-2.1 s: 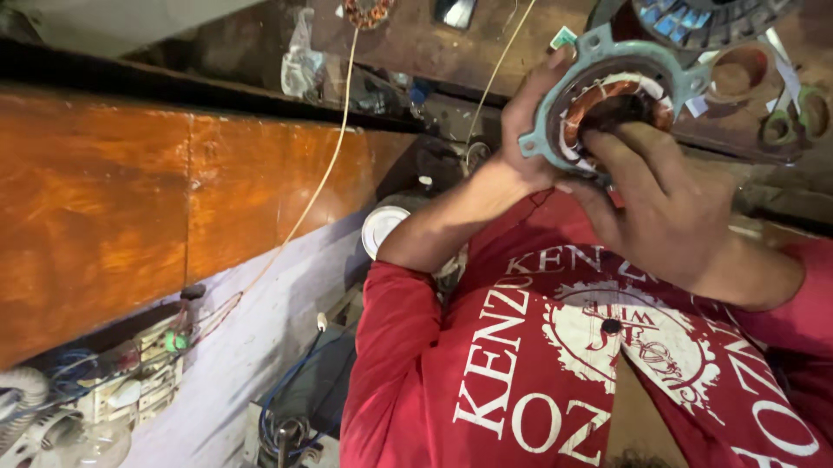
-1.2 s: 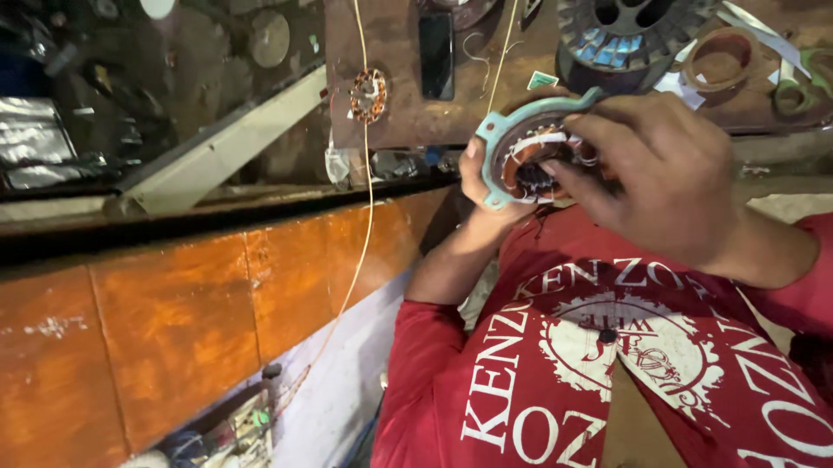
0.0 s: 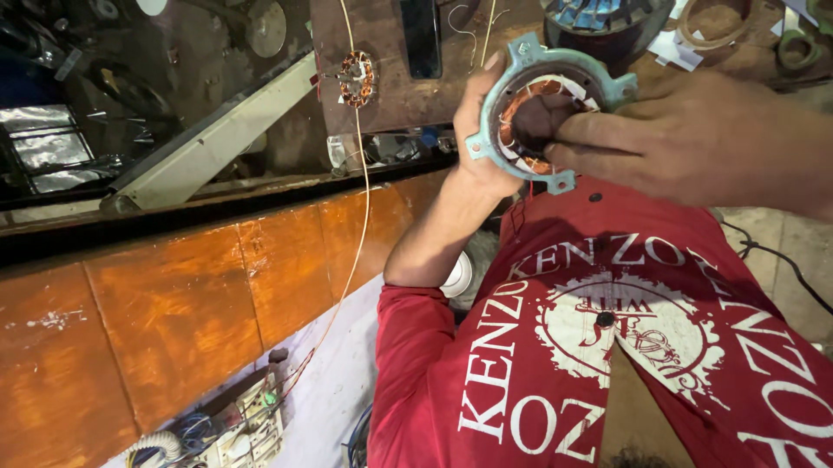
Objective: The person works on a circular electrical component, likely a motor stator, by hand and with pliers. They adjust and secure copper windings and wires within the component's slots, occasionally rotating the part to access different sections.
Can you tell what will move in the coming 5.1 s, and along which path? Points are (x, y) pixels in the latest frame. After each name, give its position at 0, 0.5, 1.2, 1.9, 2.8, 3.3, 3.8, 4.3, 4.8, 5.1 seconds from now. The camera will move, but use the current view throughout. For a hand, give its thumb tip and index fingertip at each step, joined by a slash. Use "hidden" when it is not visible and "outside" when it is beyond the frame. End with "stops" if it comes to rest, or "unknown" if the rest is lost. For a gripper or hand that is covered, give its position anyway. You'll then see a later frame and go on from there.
green-framed motor stator with copper windings: (549, 117) (555, 106) (573, 107) (520, 93) (560, 93) (571, 116) (545, 135) (539, 118) (541, 123) (539, 133)
left hand: (493, 61)/(573, 68) (498, 53)/(571, 57) (504, 93)/(545, 69) (450, 135)/(470, 83) (514, 121)/(509, 86) (505, 139)/(527, 83) (505, 174)/(505, 109) (511, 114)/(522, 95) (518, 149)/(505, 109) (509, 165)/(500, 122)
right hand: (623, 166)/(557, 150) (617, 168)/(604, 144) (606, 86)/(599, 51) (577, 159)/(579, 131) (601, 118)/(654, 21) (583, 127)/(575, 89) (558, 150)/(544, 123) (558, 138)/(547, 105) (562, 145)/(554, 114) (552, 154)/(547, 105)

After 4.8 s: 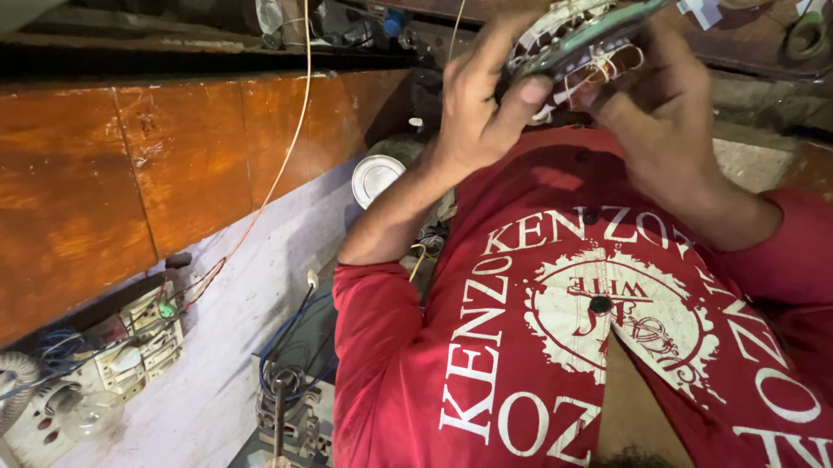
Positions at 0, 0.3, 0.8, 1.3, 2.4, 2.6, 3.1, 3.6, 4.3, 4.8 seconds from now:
green-framed motor stator with copper windings: (583, 45) (583, 59) (578, 69) (600, 15) outside outside outside outside outside outside
left hand: (545, 76)/(542, 8) (533, 96)/(531, 28) (509, 111)/(525, 28) (536, 18)/outside outside outside outside outside outside outside
right hand: (595, 85)/(600, 36) (588, 95)/(606, 20) (604, 107)/(623, 18) (635, 61)/outside (612, 55)/(641, 41) (622, 59)/(649, 48) outside outside outside outside

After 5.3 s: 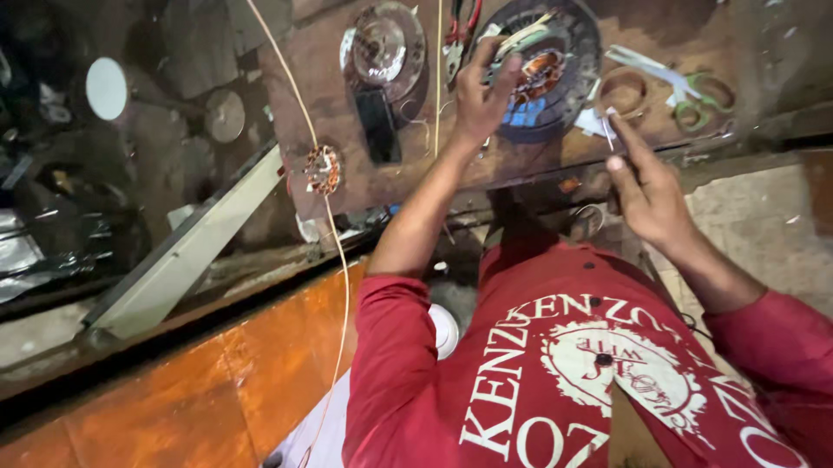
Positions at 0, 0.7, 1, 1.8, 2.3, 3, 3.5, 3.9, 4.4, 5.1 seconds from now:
green-handled screwdriver: (614, 143) hidden hidden (629, 174) hidden hidden (642, 188) (632, 195) (622, 202) (626, 191)
left hand: (514, 58)/(511, 47) (520, 53)/(513, 44) (526, 49)/(514, 33) (531, 59)/(516, 37) (529, 53)/(517, 36) (527, 66)/(514, 46) (532, 65)/(518, 43) (523, 64)/(516, 45) (528, 72)/(517, 43) (500, 61)/(509, 31)
right hand: (615, 165)/(616, 116) (562, 142)/(555, 86) (559, 138)/(554, 83) (555, 127)/(556, 108) (560, 132)/(557, 74) (559, 143)/(558, 91) (559, 134)/(562, 120) (558, 142)/(554, 106) (547, 149)/(555, 136) (545, 152)/(553, 81)

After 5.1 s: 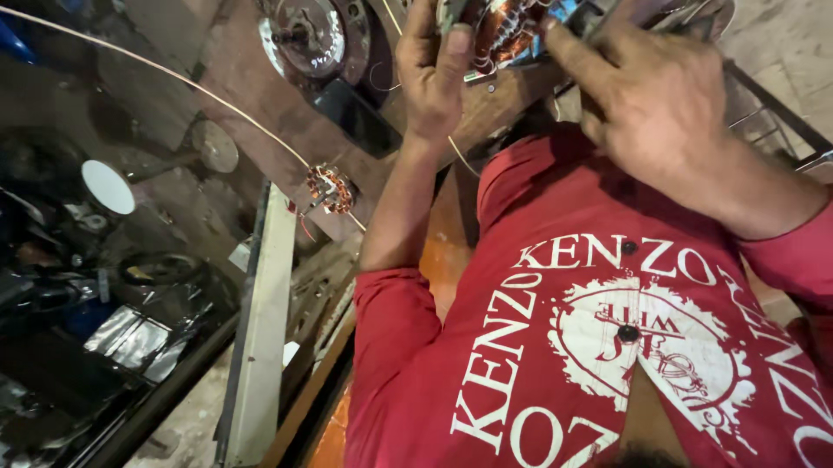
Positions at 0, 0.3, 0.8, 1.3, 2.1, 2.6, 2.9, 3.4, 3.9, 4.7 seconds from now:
green-framed motor stator with copper windings: (492, 23) (488, 36) (491, 37) (504, 30) (502, 30) (492, 34) (496, 43) (491, 40) outside outside
green-handled screwdriver: (707, 119) (706, 114) (704, 104) (723, 113) hidden hidden hidden (679, 125) hidden hidden
left hand: (470, 37)/outside (486, 42)/(474, 16) (497, 42)/(480, 12) (507, 59)/outside (504, 71)/(475, 15) (489, 82)/(453, 11) (488, 91)/(454, 17) (503, 88)/(473, 27) (507, 10)/outside (459, 17)/outside
right hand: (575, 120)/(554, 32) (585, 112)/(555, 46) (575, 73)/(565, 51) (580, 102)/(562, 56) (561, 105)/(558, 73) (563, 128)/(545, 67) (568, 123)/(552, 81) (557, 118)/(559, 100) (589, 111)/(571, 30) (563, 73)/(561, 54)

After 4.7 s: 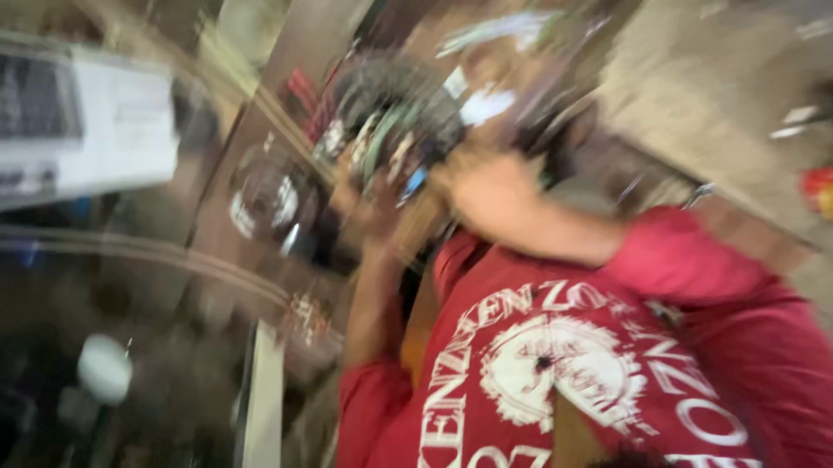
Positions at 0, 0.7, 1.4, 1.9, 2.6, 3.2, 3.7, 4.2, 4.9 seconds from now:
green-framed motor stator with copper windings: (380, 146) (371, 181) (386, 171) (387, 181) (385, 175) (394, 179) (388, 187) (389, 192) (371, 161)
green-handled screwdriver: hidden (515, 209) hidden hidden hidden hidden hidden (532, 217) hidden
left hand: (380, 175)/(371, 153) (366, 202)/(349, 173) (381, 191)/(365, 168) (379, 189)/(358, 168) (374, 195)/(361, 169) (388, 204)/(370, 178) (377, 227)/(371, 183) (387, 234)/(367, 188) (360, 174)/(361, 160)
right hand: (456, 196)/(450, 184) (435, 213)/(436, 207) (447, 224)/(418, 187) (439, 224)/(433, 196) (454, 213)/(419, 188) (458, 226)/(449, 208) (463, 233)/(439, 210) (451, 238)/(442, 221) (486, 220)/(445, 199)

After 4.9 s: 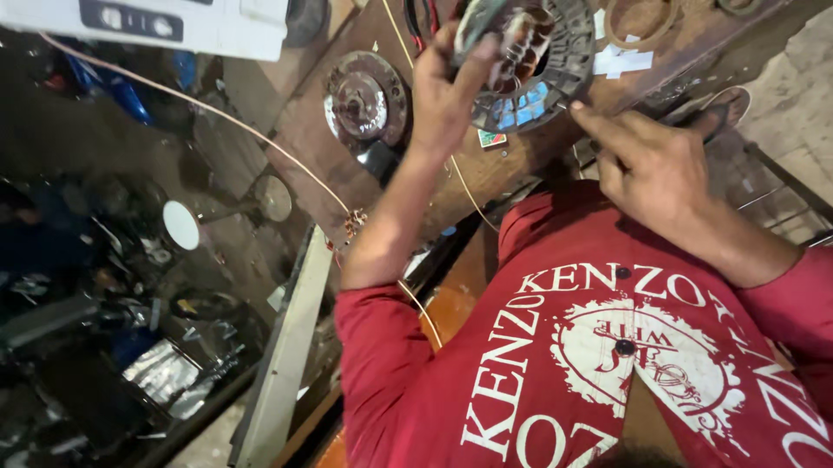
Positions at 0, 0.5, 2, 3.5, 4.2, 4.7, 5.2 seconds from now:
green-framed motor stator with copper windings: (505, 36) (528, 34) (514, 43) (513, 64) (495, 82) (499, 77) (502, 77)
left hand: (489, 47)/(492, 33) (523, 60)/(506, 20) (518, 52)/(498, 23) (518, 71)/(502, 47) (500, 96)/(475, 55) (508, 94)/(482, 52) (507, 92)/(481, 48)
right hand: (607, 149)/(575, 106) (581, 97)/(571, 63) (579, 109)/(578, 77) (598, 97)/(565, 62) (559, 130)/(544, 85) (549, 110)/(550, 96) (554, 133)/(541, 79)

